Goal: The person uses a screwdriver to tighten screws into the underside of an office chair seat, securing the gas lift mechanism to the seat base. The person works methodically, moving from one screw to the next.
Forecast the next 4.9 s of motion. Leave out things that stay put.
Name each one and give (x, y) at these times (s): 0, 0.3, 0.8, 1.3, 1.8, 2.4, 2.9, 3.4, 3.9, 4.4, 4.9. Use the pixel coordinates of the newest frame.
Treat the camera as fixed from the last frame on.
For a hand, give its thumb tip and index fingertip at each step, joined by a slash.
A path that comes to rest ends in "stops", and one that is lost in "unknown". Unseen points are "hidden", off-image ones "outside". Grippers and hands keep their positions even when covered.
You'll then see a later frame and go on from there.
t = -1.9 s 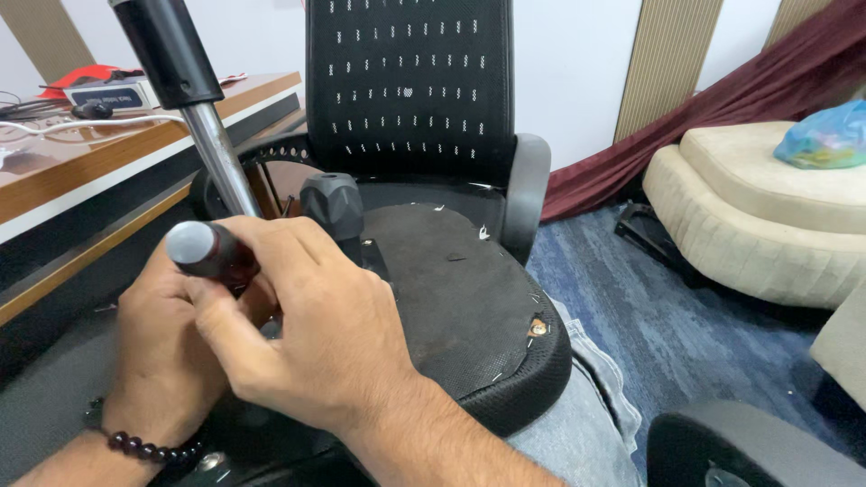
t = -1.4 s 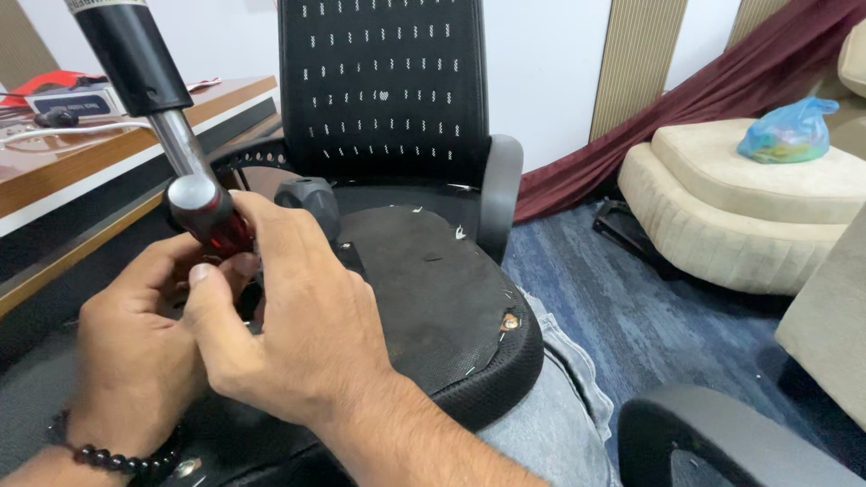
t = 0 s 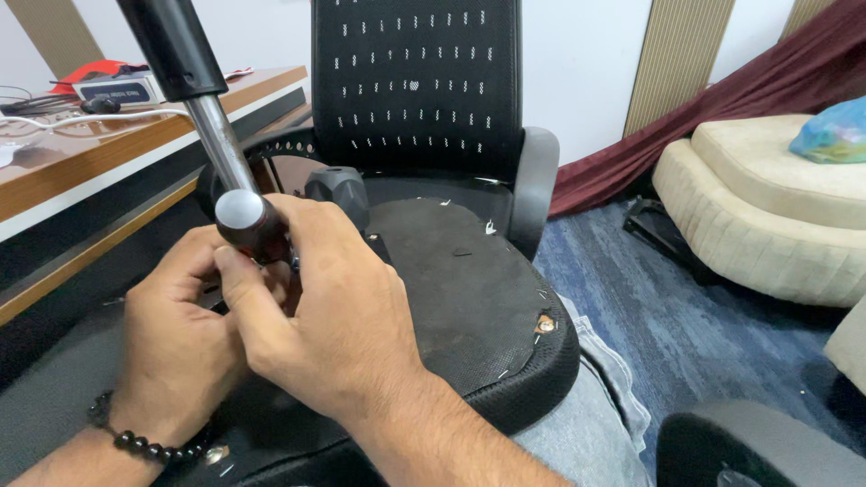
red and black screwdriver with silver cap: (258, 234) (259, 219) (268, 229) (286, 228) (263, 221) (257, 232) (273, 225) (274, 225) (269, 224) (259, 235) (251, 241)
left hand: (285, 282)/(267, 245) (286, 271)/(272, 239) (286, 274)/(275, 241) (291, 279)/(277, 237) (286, 277)/(278, 245) (286, 277)/(264, 231) (288, 275)/(267, 226) (285, 274)/(272, 231) (285, 276)/(273, 234) (292, 283)/(277, 242) (285, 280)/(263, 240)
right hand: (221, 259)/(258, 213) (241, 262)/(275, 189) (232, 265)/(265, 205) (238, 256)/(279, 203) (243, 259)/(273, 201) (219, 254)/(271, 202) (237, 241)/(281, 198) (240, 246)/(287, 202) (231, 243)/(286, 199) (222, 257)/(280, 221) (220, 269)/(285, 234)

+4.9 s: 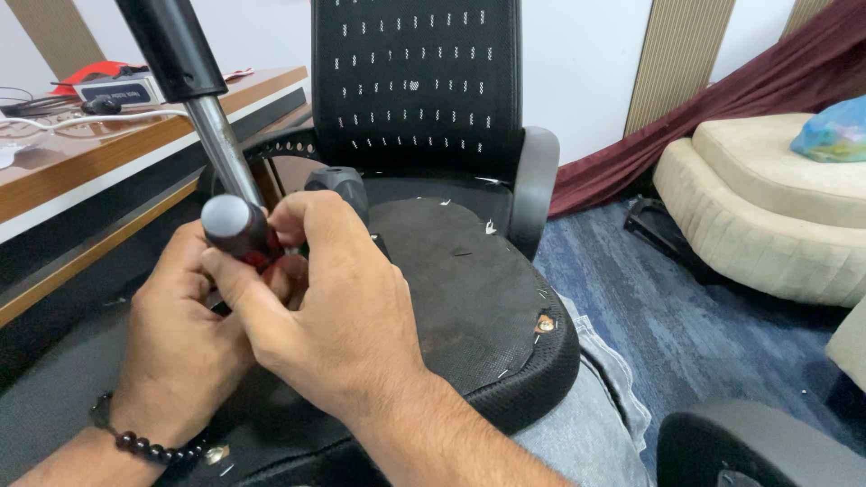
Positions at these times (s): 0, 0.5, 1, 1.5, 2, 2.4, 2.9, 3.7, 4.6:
red and black screwdriver with silver cap: (248, 239) (262, 221) (257, 222) (273, 224) (264, 226) (268, 246) (277, 222) (268, 245) (265, 254)
left hand: (283, 279)/(260, 239) (278, 270)/(265, 215) (275, 270)/(268, 226) (291, 281)/(272, 226) (278, 272)/(266, 226) (288, 280)/(273, 247) (282, 275)/(280, 238) (288, 281)/(274, 253) (285, 283)/(267, 238)
right hand: (216, 268)/(281, 232) (228, 248)/(284, 221) (230, 265)/(262, 196) (228, 257)/(266, 203) (226, 262)/(264, 208) (205, 262)/(284, 225) (242, 251)/(277, 198) (229, 271)/(294, 252) (211, 254)/(272, 224)

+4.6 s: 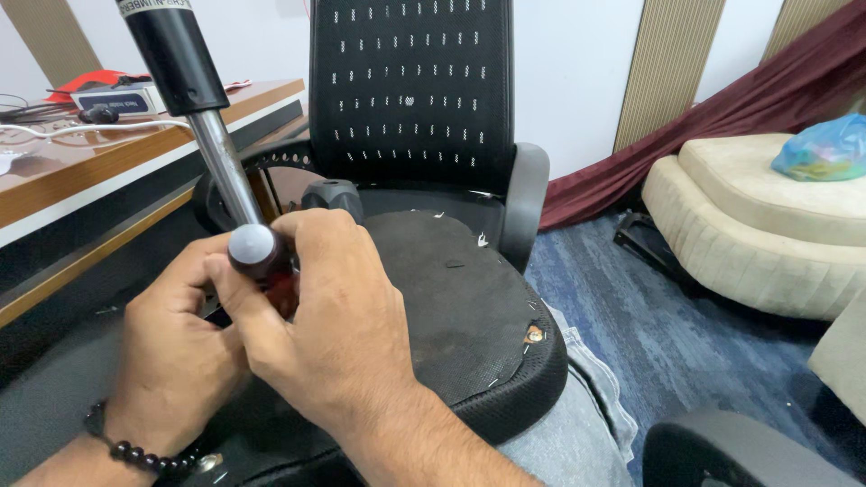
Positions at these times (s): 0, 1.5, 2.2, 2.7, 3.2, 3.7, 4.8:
red and black screwdriver with silver cap: (267, 266) (262, 262) (283, 238) (280, 233) (273, 250) (274, 246) (258, 281)
left hand: (285, 296)/(268, 251) (284, 292)/(264, 251) (282, 282)/(268, 241) (284, 283)/(266, 236) (282, 289)/(256, 238) (280, 291)/(266, 248) (273, 293)/(266, 258)
right hand: (216, 267)/(275, 238) (214, 282)/(271, 234) (239, 253)/(289, 223) (243, 261)/(280, 208) (230, 275)/(269, 229) (228, 269)/(262, 224) (207, 297)/(271, 252)

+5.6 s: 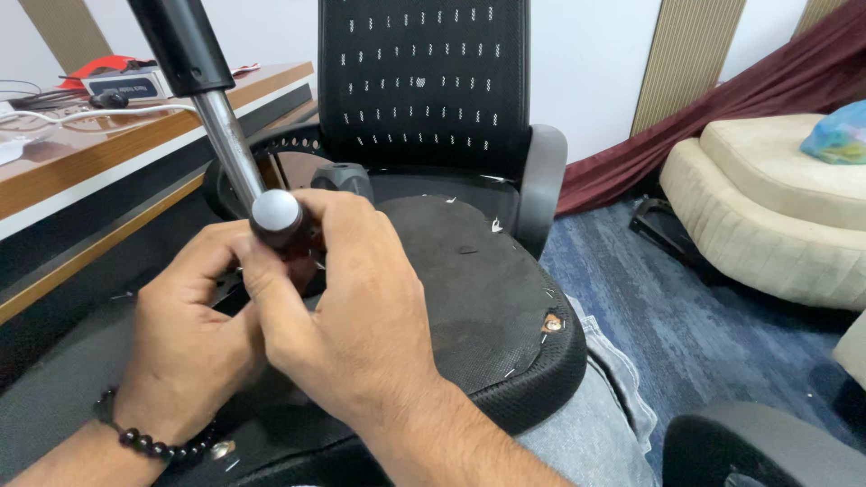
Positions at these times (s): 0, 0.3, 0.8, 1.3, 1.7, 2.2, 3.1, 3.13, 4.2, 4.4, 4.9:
red and black screwdriver with silver cap: (286, 231) (288, 258) (293, 247) (281, 244) (277, 248) (282, 239) (282, 217) (271, 210) (284, 257) (279, 225) (277, 228)
left hand: (298, 284)/(281, 238) (300, 287)/(282, 246) (300, 285)/(288, 244) (296, 279)/(279, 239) (293, 283)/(286, 246) (295, 285)/(290, 246) (296, 271)/(287, 233) (292, 267)/(285, 231) (296, 285)/(280, 241) stops
right hand: (238, 250)/(287, 214) (222, 262)/(279, 212) (218, 256)/(283, 198) (234, 258)/(270, 209) (210, 264)/(271, 207) (228, 256)/(275, 206) (242, 235)/(287, 180) (246, 240)/(288, 183) (224, 263)/(300, 248) (239, 252)/(277, 210) (225, 245)/(276, 215)

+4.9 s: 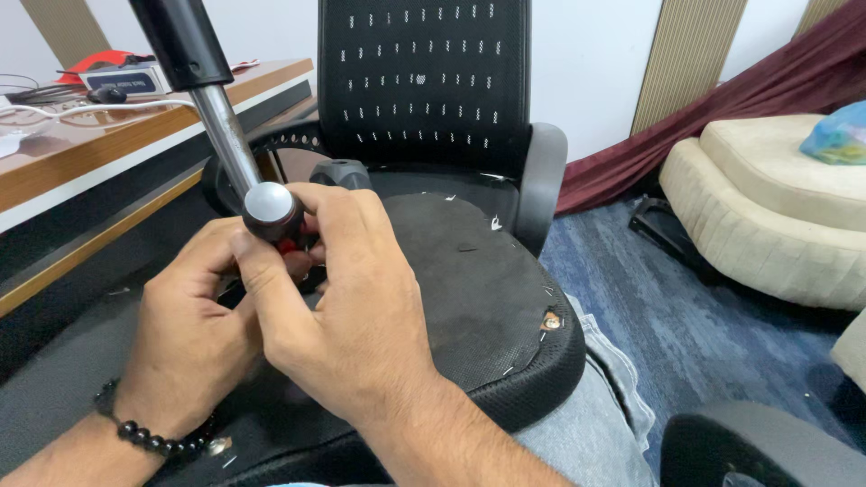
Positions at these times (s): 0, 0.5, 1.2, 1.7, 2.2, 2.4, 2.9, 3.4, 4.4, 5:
red and black screwdriver with silver cap: (279, 223) (279, 245) (284, 243) (297, 261) (286, 262) (296, 249) (261, 297) (341, 232) (346, 224) (317, 237)
small metal screw: hidden hidden hidden hidden hidden hidden hidden (262, 308) (210, 275) (244, 297)
left hand: (300, 278)/(291, 231) (300, 279)/(286, 235) (298, 281)/(284, 235) (306, 286)/(292, 239) (309, 290)/(296, 248) (298, 287)/(271, 248) (224, 333)/(198, 291) (259, 323)/(247, 318) (207, 264)/(216, 289) (212, 285)/(236, 293)
right hand: (227, 240)/(278, 210) (225, 258)/(276, 233) (228, 257)/(307, 230) (219, 253)/(289, 211) (210, 258)/(278, 233) (224, 241)/(281, 252) (202, 313)/(234, 276) (291, 213)/(322, 249) (293, 204)/(319, 236) (255, 231)/(292, 240)

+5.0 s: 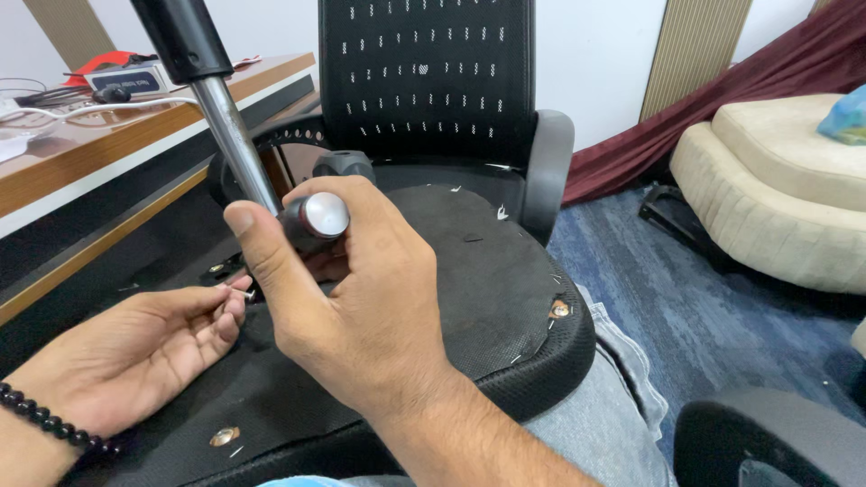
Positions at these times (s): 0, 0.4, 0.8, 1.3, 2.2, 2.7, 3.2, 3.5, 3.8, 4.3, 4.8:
red and black screwdriver with silver cap: (309, 227) (314, 224) (299, 233) (306, 229) (258, 273) (273, 267) (336, 229) (324, 234) (291, 249) (269, 267) (247, 291)
small metal screw: (246, 294) (213, 283) (214, 285) (219, 287) (201, 316) hidden hidden hidden hidden hidden hidden
left hand: (213, 282)/(238, 290) (200, 270)/(226, 280) (196, 277)/(221, 287) (198, 283)/(222, 290) (187, 305)/(194, 311) (221, 305)/(218, 315) (258, 315)/(244, 312) (248, 312)/(235, 316) (229, 323)/(194, 331) (214, 326)/(216, 321) (213, 318)/(214, 314)
right hand: (242, 222)/(283, 231) (250, 211)/(290, 226) (224, 230)/(269, 225) (238, 220)/(279, 230) (207, 290)/(242, 267) (226, 273)/(261, 276) (299, 216)/(317, 239) (279, 220)/(310, 247) (240, 246)/(282, 254) (218, 278)/(253, 265) (197, 303)/(236, 286)

